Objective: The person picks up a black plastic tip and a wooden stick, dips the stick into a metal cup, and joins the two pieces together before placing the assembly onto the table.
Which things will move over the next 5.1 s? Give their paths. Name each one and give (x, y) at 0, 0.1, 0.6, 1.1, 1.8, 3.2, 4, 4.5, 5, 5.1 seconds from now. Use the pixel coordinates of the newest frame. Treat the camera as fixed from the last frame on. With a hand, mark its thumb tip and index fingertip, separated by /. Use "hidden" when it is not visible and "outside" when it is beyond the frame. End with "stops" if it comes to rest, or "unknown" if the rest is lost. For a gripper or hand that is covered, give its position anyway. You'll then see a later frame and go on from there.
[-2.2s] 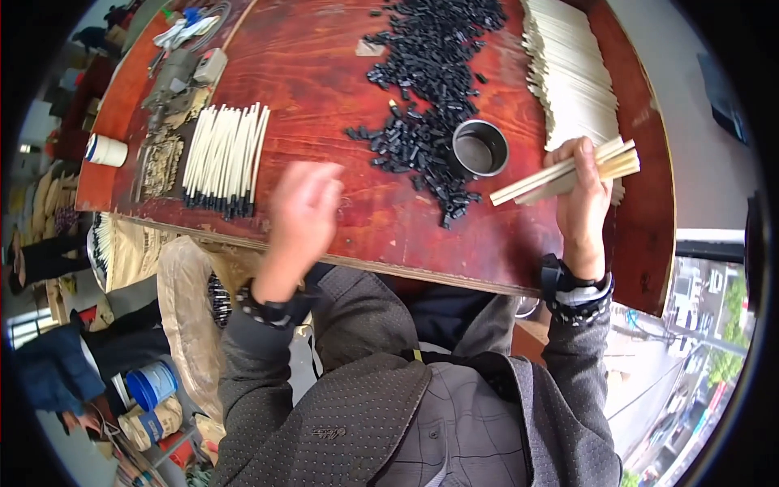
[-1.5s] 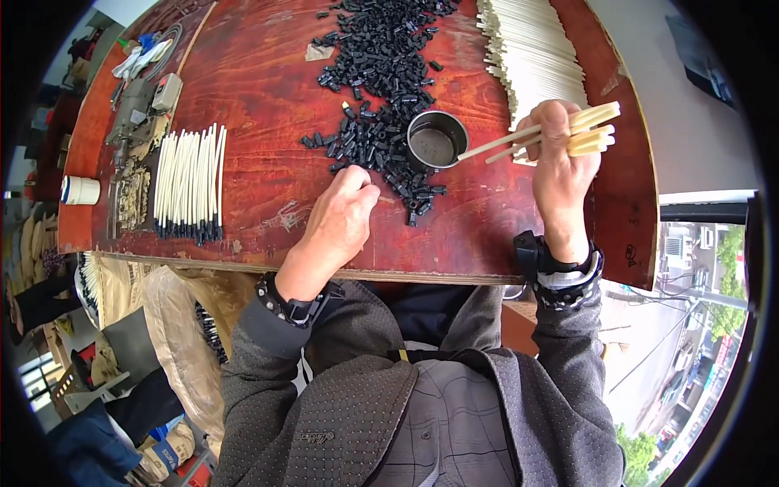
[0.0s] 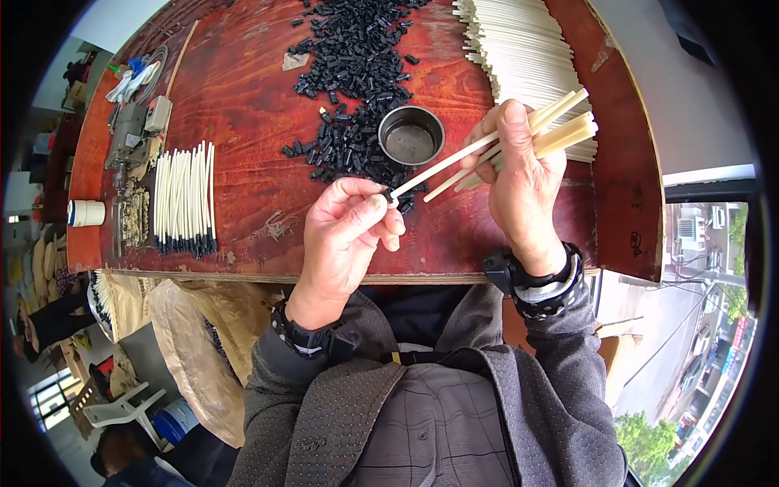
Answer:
bundle of wooden sticks: (526, 142) (527, 144) (492, 150) (496, 145) (524, 145) (499, 141) (512, 149) (492, 149) (496, 154) (505, 153)
wooden stick: (487, 141) (488, 143) (433, 147) (139, 197) (142, 204) hidden hidden hidden hidden hidden
wooden stick: hidden hidden hidden (474, 142) (503, 140) (467, 144) (342, 115) (154, 203) hidden hidden
black plastic tip: hidden hidden hidden hidden hidden (382, 212) (289, 191) hidden hidden hidden
left hand: (372, 197)/(376, 187) (373, 200)/(377, 190) (375, 206)/(375, 198) (148, 235)/(147, 236) (342, 220)/(344, 209) (381, 221)/(379, 212) (292, 196)/(284, 188) (147, 242)/(145, 237) (313, 184)/(316, 173) (315, 186)/(316, 175)
right hand: (514, 102)/(485, 127) (513, 104)/(488, 130) (470, 109)/(454, 139) (501, 96)/(476, 134) (516, 103)/(493, 137) (477, 96)/(462, 142) (485, 107)/(480, 127) (486, 101)/(470, 145) (481, 109)/(468, 152) (490, 104)/(475, 149)

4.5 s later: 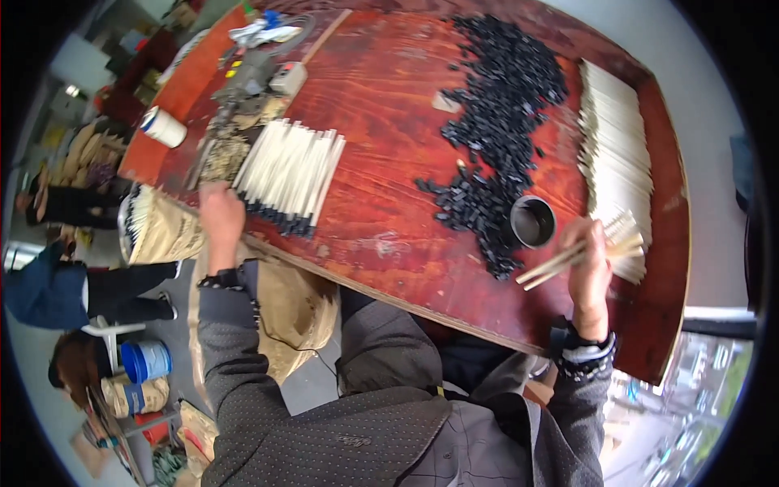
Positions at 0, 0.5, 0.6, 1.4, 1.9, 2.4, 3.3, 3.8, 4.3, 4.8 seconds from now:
bundle of wooden sticks: (584, 254) (590, 261) (596, 263) (596, 230) (589, 253) (562, 243) (578, 243) (598, 245) (566, 214) (599, 246)
wooden stick: hidden (583, 254) (592, 254) (593, 222) (577, 243) (533, 236) (253, 157) hidden hidden hidden
black plastic tip: hidden (434, 211) (436, 217) (455, 235) (478, 261) (465, 254) hidden hidden hidden hidden
wooden stick: hidden hidden hidden hidden hidden hidden (556, 240) (577, 239) (567, 210) (574, 231)
black plastic tip: hidden hidden hidden hidden hidden hidden hidden (420, 187) (418, 203) (481, 247)
left hand: (226, 191)/(225, 185) (428, 221)/(434, 212) (429, 223)/(433, 214) (444, 243)/(451, 233) (475, 268)/(478, 259) (461, 258)/(463, 250) (333, 198)/(336, 185) (409, 191)/(420, 178) (411, 206)/(416, 197) (476, 253)/(480, 244)
right hand: (595, 220)/(569, 246) (595, 227)/(570, 251) (603, 226)/(576, 251) (588, 201)/(577, 217) (592, 210)/(565, 241) (548, 209)/(535, 234) (589, 209)/(560, 231) (607, 213)/(578, 235) (568, 195)/(566, 211) (601, 199)/(577, 228)

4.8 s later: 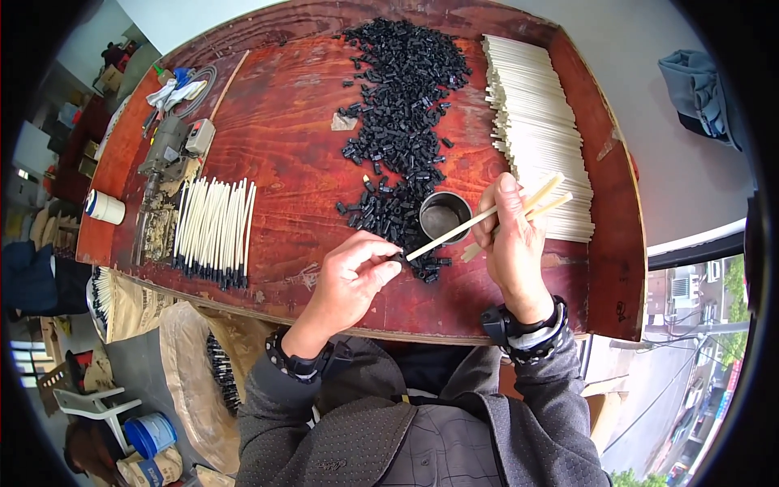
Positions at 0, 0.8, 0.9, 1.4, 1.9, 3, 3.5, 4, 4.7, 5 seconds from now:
bundle of wooden sticks: (517, 223) (508, 217) (520, 217) (507, 217) (508, 224) (503, 218) (501, 222) (496, 220) (503, 236) (497, 236)
wooden stick: (484, 215) (333, 180) (242, 177) (179, 219) hidden hidden hidden hidden hidden hidden
black plastic tip: (397, 257) (292, 238) hidden hidden hidden hidden hidden hidden hidden hidden
left hand: (393, 264)/(395, 254) (289, 244)/(286, 236) (222, 242)/(220, 234) (179, 254)/(173, 245) (306, 249)/(303, 235) (355, 269)/(353, 258) unknown
right hand: (506, 173)/(488, 211) (505, 185)/(495, 208) (521, 181)/(507, 206) (529, 174)/(504, 213) (522, 181)/(505, 217) (516, 178)/(499, 207) (511, 178)/(495, 209) (510, 176)/(493, 208) (514, 186)/(501, 212) (507, 187)/(489, 218)

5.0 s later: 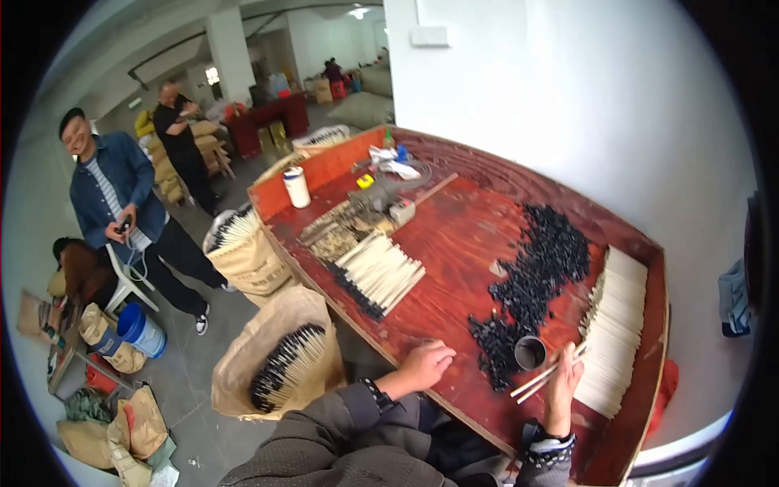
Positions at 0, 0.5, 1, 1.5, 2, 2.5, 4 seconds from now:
bundle of wooden sticks: (550, 373) (549, 361) (546, 370) (560, 369) (558, 369) (557, 364) (562, 349)
left hand: (448, 359)/(449, 354) (444, 354)/(446, 350) (438, 361)/(440, 355) (477, 375)/(480, 366) (474, 376)/(479, 371) (473, 374)/(477, 369) (468, 365)/(470, 363)
right hand: (569, 342)/(551, 361) (567, 337)/(546, 357) (555, 346)/(551, 349) (576, 343)/(560, 362) (577, 344)/(561, 362) (576, 338)/(560, 359) (555, 332)/(555, 345)

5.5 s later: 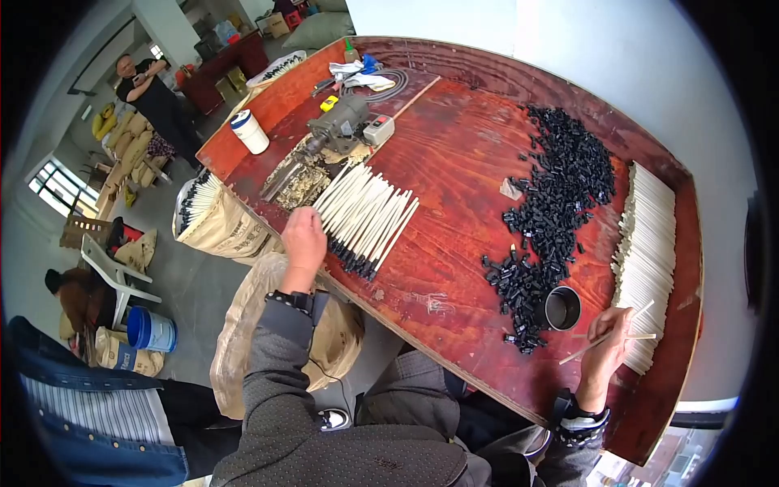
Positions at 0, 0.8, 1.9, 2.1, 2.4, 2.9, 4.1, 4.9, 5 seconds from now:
bundle of wooden sticks: (606, 341) (620, 329) hidden hidden hidden hidden hidden hidden hidden
wooden stick: hidden (614, 321) (580, 330) (562, 321) (403, 188) hidden hidden hidden hidden
wooden stick: hidden hidden (601, 338) (587, 331) (608, 328) (599, 320) (607, 319) (571, 332) (564, 325)
left hand: (315, 216)/(315, 215) (499, 339)/(507, 332) (509, 345)/(514, 337) (501, 332)/(504, 324) (362, 235)/(360, 228) (375, 249)/(378, 237) (500, 336)/(508, 327) (510, 346)/(511, 338) (507, 341)/(509, 333)
right hand: (629, 308)/(607, 317) (634, 309)/(604, 318) (600, 302)/(576, 324) (586, 300)/(567, 317) (621, 304)/(599, 310) (620, 297)/(592, 313) (618, 293)/(597, 315) (578, 306)/(561, 330) (573, 301)/(557, 321)

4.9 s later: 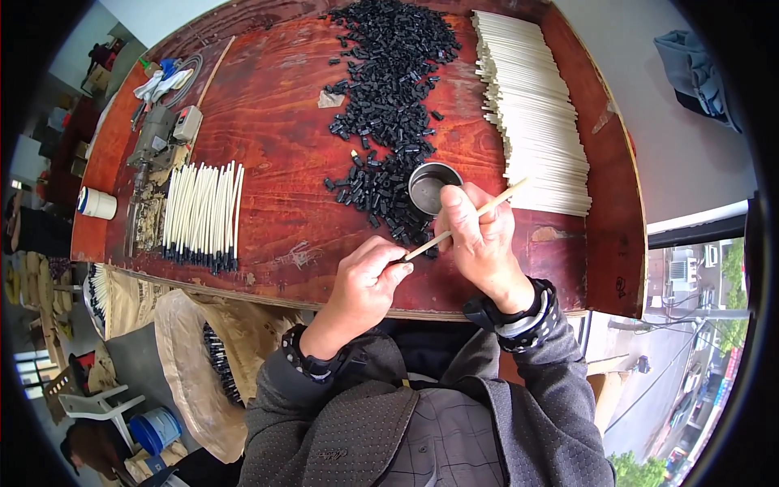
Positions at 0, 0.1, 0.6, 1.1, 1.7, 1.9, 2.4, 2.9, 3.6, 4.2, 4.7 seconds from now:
wooden stick: (467, 220) (455, 216) (169, 209) hidden hidden hidden hidden hidden hidden hidden hidden
left hand: (407, 265)/(403, 255) (400, 262)/(397, 252) (170, 245)/(169, 240) (180, 240)/(172, 228) (360, 263)/(360, 248) (359, 266)/(359, 251) (356, 270)/(354, 258) (380, 256)/(375, 244) (390, 258)/(390, 248) (377, 262)/(375, 250) (379, 256)/(376, 246)
right hand: (452, 189)/(450, 225) (445, 186)/(441, 215) (473, 169)/(463, 175) (529, 188)/(530, 188) (549, 226)/(552, 195) (539, 227)/(548, 194) (519, 203)/(532, 160) (533, 196)/(549, 160) (545, 211)/(559, 175) (523, 223)/(537, 179) (519, 221)/(530, 177)

